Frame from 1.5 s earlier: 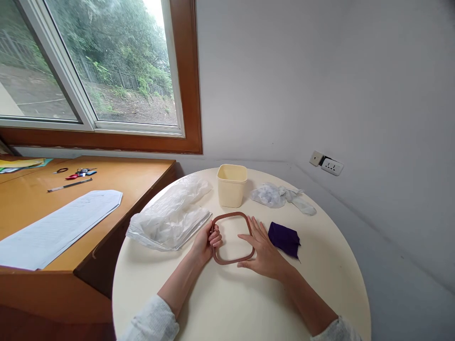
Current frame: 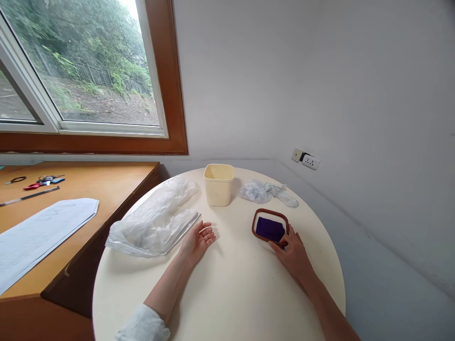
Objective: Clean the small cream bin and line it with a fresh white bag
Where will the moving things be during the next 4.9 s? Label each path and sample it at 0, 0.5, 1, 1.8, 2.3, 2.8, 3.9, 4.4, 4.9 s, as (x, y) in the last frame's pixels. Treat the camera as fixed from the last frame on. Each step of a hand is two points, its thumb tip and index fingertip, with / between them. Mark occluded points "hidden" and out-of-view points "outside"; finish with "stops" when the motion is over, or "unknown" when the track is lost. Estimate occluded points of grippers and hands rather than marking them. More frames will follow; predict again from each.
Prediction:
small cream bin: (219, 185) (219, 185) (219, 185) (219, 185) (219, 185) (219, 185) (222, 198) stops
left hand: (205, 222)/(208, 224) (205, 221)/(209, 224) (208, 225)/(208, 226) (210, 224)/(206, 228) (207, 212)/(205, 213) (211, 205)/(205, 194) (211, 221)/(211, 215) (205, 221)/(206, 214) (200, 231)/(200, 221)
right hand: (272, 242)/(282, 249) (272, 242)/(277, 244) (273, 245)/(277, 243) (243, 248)/(240, 252) (232, 209)/(232, 205) (227, 211)/(229, 194) (232, 225)/(234, 212) (234, 227)/(235, 216) (237, 226)/(237, 221)

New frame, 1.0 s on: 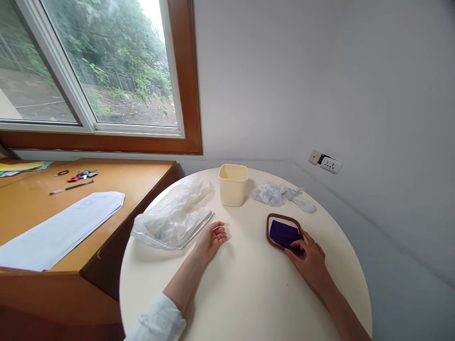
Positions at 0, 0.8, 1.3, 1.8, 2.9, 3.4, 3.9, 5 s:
small cream bin: (233, 186) (233, 186) (233, 186) (233, 184) (236, 198) stops
large fresh white plastic bag: (174, 217) (174, 217) (174, 217) (174, 217) (174, 217) (174, 217) (176, 222) (204, 233)
left hand: (222, 224)/(222, 224) (224, 222)/(220, 226) (221, 210)/(219, 211) (225, 204)/(219, 193) (225, 220)/(225, 213) (219, 219)/(220, 212) (214, 229)/(214, 219) (186, 234)/(200, 222)
right hand: (287, 249)/(292, 248) (256, 249)/(254, 253) (246, 209)/(245, 205) (240, 211)/(243, 194) (245, 225)/(248, 212) (247, 227)/(249, 216) (250, 227)/(251, 221) (227, 239)/(222, 241)

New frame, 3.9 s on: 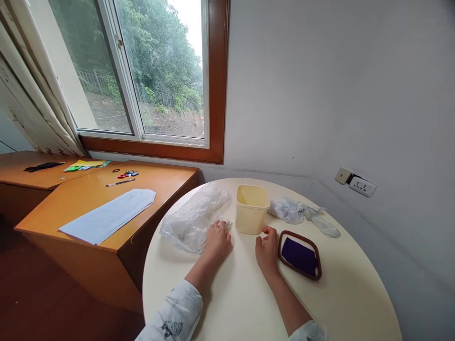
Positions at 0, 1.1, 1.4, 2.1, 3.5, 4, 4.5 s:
large fresh white plastic bag: (195, 222) (218, 235) (223, 236) (221, 238) (236, 253) (238, 250) (301, 186)
left hand: (227, 234)/(228, 225) (203, 232)/(215, 224) (193, 242)/(207, 214) (202, 244)/(207, 240) (186, 242)/(192, 242) (178, 230)/(190, 223) (233, 177)/(236, 165)
right hand: (262, 238)/(263, 233) (238, 246)/(233, 247) (247, 238)/(240, 240) (250, 240)/(244, 234) (250, 246)/(247, 252) (262, 242)/(250, 250) (332, 187)/(323, 182)

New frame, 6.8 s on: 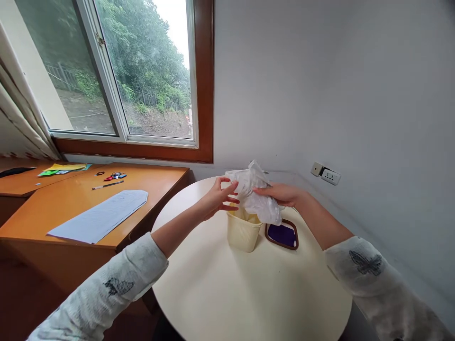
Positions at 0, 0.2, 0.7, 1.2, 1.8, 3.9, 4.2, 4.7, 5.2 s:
small cream bin: (244, 229) (244, 229) (244, 229) (244, 229) (244, 229) (240, 234) (240, 233) (242, 236) (250, 242)
large fresh white plastic bag: (253, 192) (248, 198) (251, 211) (251, 222) (249, 229) (240, 242) (240, 242) (240, 247) (247, 251)
left hand: (236, 180)/(232, 182) (237, 181)/(233, 181) (211, 207)/(215, 194) (201, 210)/(206, 199) (241, 216)/(245, 206) (223, 210)/(230, 208) (220, 200)/(216, 196) (229, 208)/(229, 207) (234, 212)/(237, 206)
right hand: (253, 190)/(245, 188) (251, 204)/(243, 197) (291, 210)/(284, 209) (301, 207)/(301, 208) (271, 219)/(264, 217) (256, 220)/(248, 219) (273, 209)/(267, 204) (250, 230)/(244, 238) (246, 240)/(236, 228)

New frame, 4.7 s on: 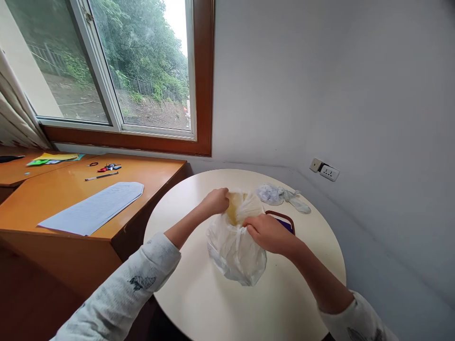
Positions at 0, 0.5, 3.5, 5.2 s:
small cream bin: (240, 230) (248, 237) (245, 239) (233, 222)
large fresh white plastic bag: (237, 242) (245, 245) (245, 251) (231, 227)
left hand: (227, 202)/(228, 201) (232, 206)/(236, 201) (227, 206)/(231, 205) (221, 245)/(218, 213)
right hand: (249, 225)/(242, 232) (244, 234)/(234, 223) (226, 227)/(226, 221) (233, 243)/(246, 213)

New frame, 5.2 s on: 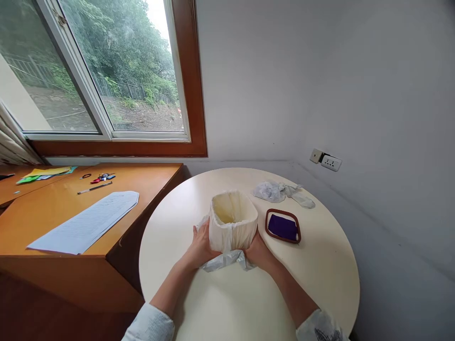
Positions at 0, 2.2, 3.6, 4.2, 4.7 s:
brown square bin rim: (283, 225) (283, 225) (284, 225) (284, 225) (284, 203)
left hand: (223, 253)/(217, 218) (220, 213)/(224, 213) (213, 214)/(210, 215) (214, 216)/(210, 218) (210, 210)/(206, 213)
right hand: (235, 251)/(246, 216) (252, 216)/(253, 204) (265, 224)/(267, 224) (268, 224)/(270, 229) (277, 208)/(277, 212)

